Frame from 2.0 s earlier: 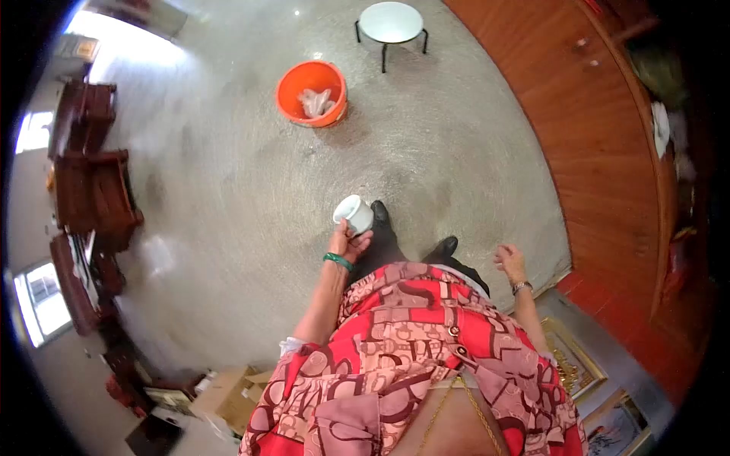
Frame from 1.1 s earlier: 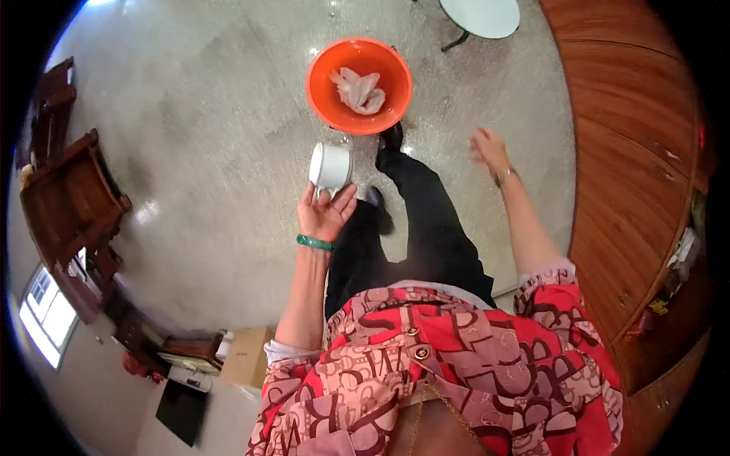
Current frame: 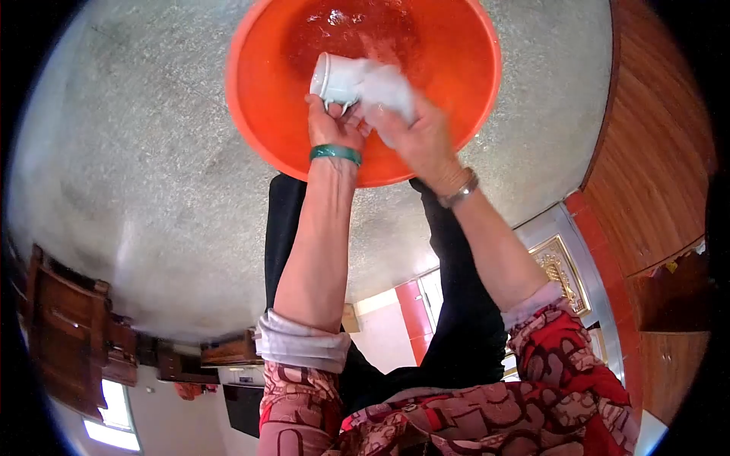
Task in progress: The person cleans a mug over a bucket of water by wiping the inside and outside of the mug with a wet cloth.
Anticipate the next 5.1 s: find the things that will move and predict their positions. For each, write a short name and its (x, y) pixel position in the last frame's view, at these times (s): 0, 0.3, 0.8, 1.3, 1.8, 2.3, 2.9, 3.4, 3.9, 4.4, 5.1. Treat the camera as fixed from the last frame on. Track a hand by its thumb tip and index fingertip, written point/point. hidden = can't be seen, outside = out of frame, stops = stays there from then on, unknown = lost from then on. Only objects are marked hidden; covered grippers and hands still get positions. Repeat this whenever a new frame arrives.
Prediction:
white ceramic mug: (336, 79) (333, 78) (371, 91) (371, 79) (363, 84) (365, 83) (350, 69) (338, 65) (337, 64) (334, 73) (333, 70)
white wet cloth: (386, 93) (340, 55) (355, 35) (333, 48) (369, 54) (370, 48) (364, 62) (368, 68) (345, 67) (322, 53) (330, 65)
left hand: (317, 89)/(344, 80) (319, 91)/(348, 82) (339, 94)/(370, 117) (341, 70)/(349, 83) (349, 63)/(359, 72) (348, 62)/(356, 65) (327, 45)/(347, 50) (304, 54)/(333, 44) (314, 51)/(339, 39) (307, 54)/(334, 60) (315, 48)/(344, 44)
right hand: (377, 103)/(373, 81) (349, 53)/(364, 50) (360, 37)/(364, 30) (372, 37)/(360, 50) (385, 72)/(390, 61) (374, 60)/(384, 51) (369, 93)/(370, 83) (382, 45)/(392, 55) (374, 60)/(378, 49) (359, 57)/(366, 51) (373, 48)/(375, 50)

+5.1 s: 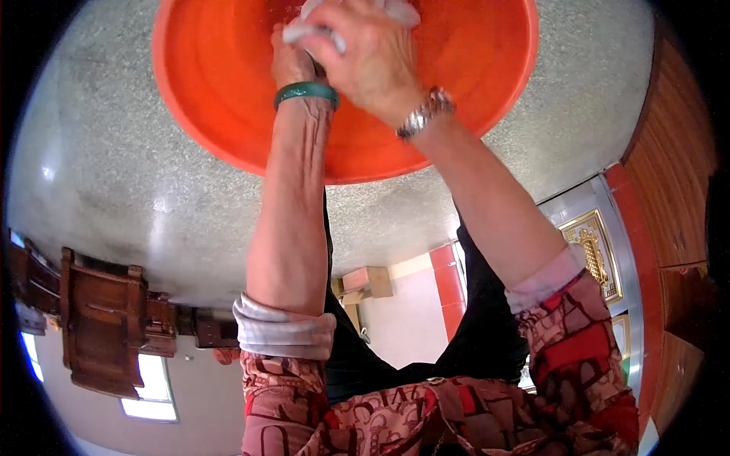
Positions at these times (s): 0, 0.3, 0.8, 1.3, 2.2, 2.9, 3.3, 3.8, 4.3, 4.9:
white ceramic mug: (308, 41) (335, 43) (315, 30) (338, 43) (339, 30) (330, 36) (320, 27) (331, 44) (323, 44) (323, 30)
white wet cloth: (323, 31) (372, 27) (344, 14) (359, 21) (389, 53) (327, 9) (374, 32) (357, 37) (347, 38) (350, 50)
left hand: (279, 21)/(316, 8) (290, 29)/(322, 16) (290, 23)/(319, 8) (301, 19)/(324, 29) (280, 14)/(303, 14) (313, 21)/(331, 21) (277, 24)/(319, 6) (294, 23)/(329, 14) (293, 28)/(331, 12) (283, 12)/(315, 7)
right hand: (333, 9)/(337, 11) outside (331, 26)/(343, 23) outside (365, 3)/(369, 14) outside/(345, 3) (361, 0)/(362, 10) (329, 1)/(339, 6) (339, 61)/(347, 30) (323, 39)/(317, 22)

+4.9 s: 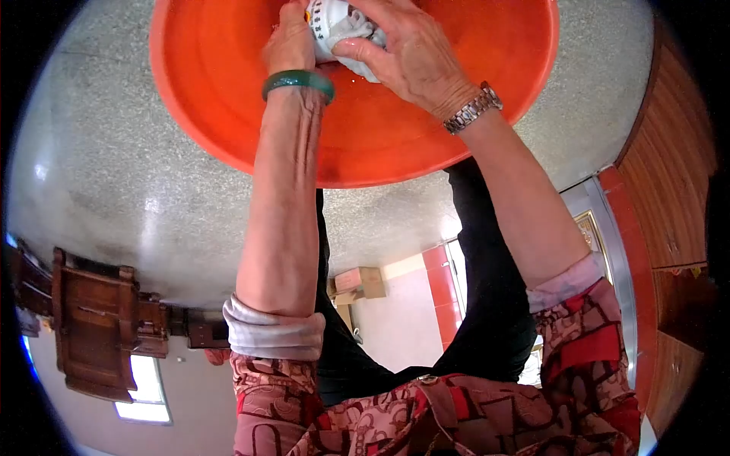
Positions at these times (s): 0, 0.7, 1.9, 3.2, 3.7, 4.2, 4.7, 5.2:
white ceramic mug: (327, 26) (333, 78) (352, 73) (358, 30) (341, 40) (342, 58) (349, 44) (342, 25)
white wet cloth: (359, 48) (356, 48) (374, 22) (315, 32) (320, 30) (326, 28) (341, 9) outside
left hand: (286, 6)/(320, 2) (304, 45)/(329, 51) (312, 86)/(334, 60) (344, 41)/(352, 34) (342, 49)/(336, 42) (333, 69)/(337, 63) (358, 118)/(361, 112) (517, 39)/(512, 37)
right hand: (331, 35)/(325, 17) (333, 50)/(344, 38) (364, 23)/(364, 10) (330, 26)/(304, 40) (333, 29)/(326, 31) (328, 70)/(322, 52) (333, 55)/(330, 40) (342, 22)/(326, 17)

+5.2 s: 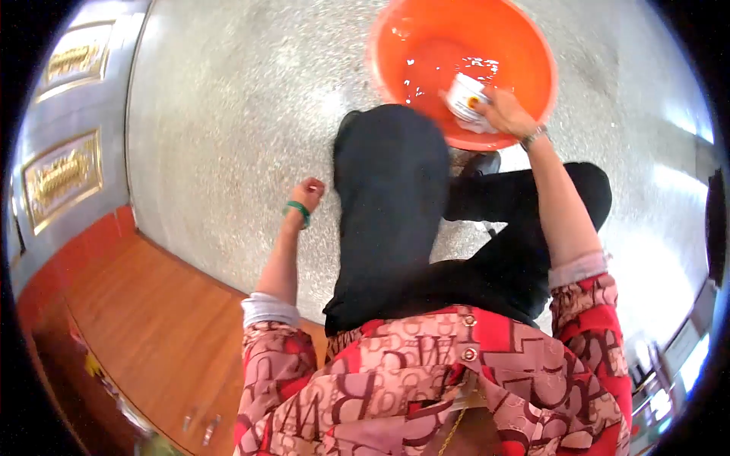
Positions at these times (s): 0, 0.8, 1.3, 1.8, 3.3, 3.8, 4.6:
white ceramic mug: (468, 98) (484, 82) (482, 81) (486, 83) hidden (495, 89) (460, 73)
white wet cloth: (477, 123) hidden hidden hidden hidden hidden (534, 95)
left hand: (319, 185)/(321, 181) (358, 184)/(357, 173) (375, 172)/(373, 161) (416, 139)/(412, 124) unknown
right hand: (474, 103)/(481, 100) (489, 94)/(494, 88) (484, 94)/(489, 89) (489, 99)/(487, 92) unknown

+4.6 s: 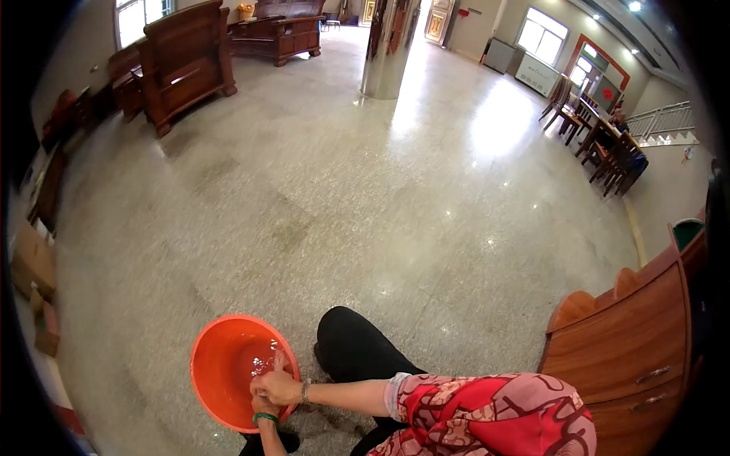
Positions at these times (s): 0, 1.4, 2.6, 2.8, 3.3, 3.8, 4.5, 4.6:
white wet cloth: (277, 364) hidden hidden (271, 389) (269, 392) (275, 386) stops
left hand: (280, 391)/(257, 377) (276, 401)/(271, 399) (279, 396)/(274, 389) stops
right hand: (266, 388)/(259, 390) (359, 373)/(349, 363) (363, 378)/(356, 365) (364, 376)/(360, 364) (366, 375)/(360, 368) (370, 380)/(373, 376) (421, 362)/(423, 361) (425, 357)/(427, 356)

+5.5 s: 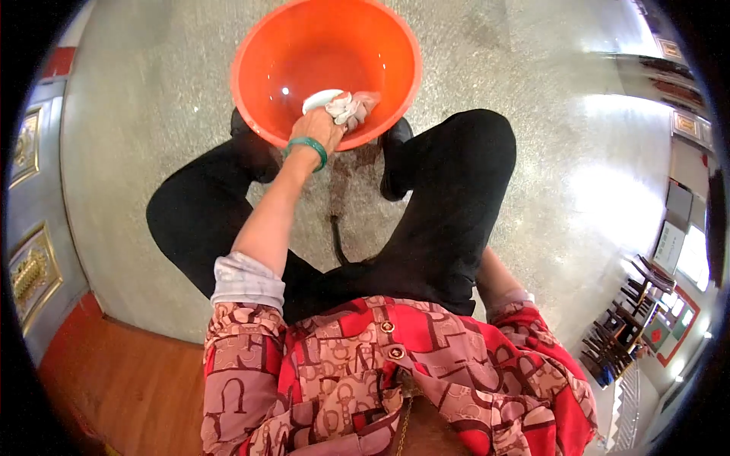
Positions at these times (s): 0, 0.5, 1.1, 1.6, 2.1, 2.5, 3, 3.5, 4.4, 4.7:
white ceramic mug: (323, 105) (327, 107) (326, 140) (334, 159) (331, 157) (320, 142) (351, 153) (339, 157) (323, 150) (325, 152)
white wet cloth: (351, 108) (336, 90) (339, 120) (339, 138) (371, 125) (347, 122) (350, 119) (337, 119) (355, 127) (348, 124)
orange plastic bucket: (326, 73) (326, 73) (332, 93) (341, 132) stops
round white stool with black legs: (349, 261) (371, 261) stops
left hand: (342, 118)/(338, 110) (330, 89)/(319, 87) (337, 124)/(325, 123) (331, 141)/(330, 145) (333, 166)/(331, 161) (333, 157)/(335, 150) (344, 165)/(347, 158) (333, 152)/(338, 155) (307, 137)/(328, 131) (308, 136)/(329, 132)
right hand: (461, 201)/(459, 204) (444, 68)/(434, 52) (370, 165)/(373, 166) (368, 180)/(372, 165) (373, 115)/(369, 119) (328, 126)/(329, 120) (341, 121)/(332, 123) (335, 121)/(329, 126) (341, 147)/(340, 123) (338, 139)/(337, 124)

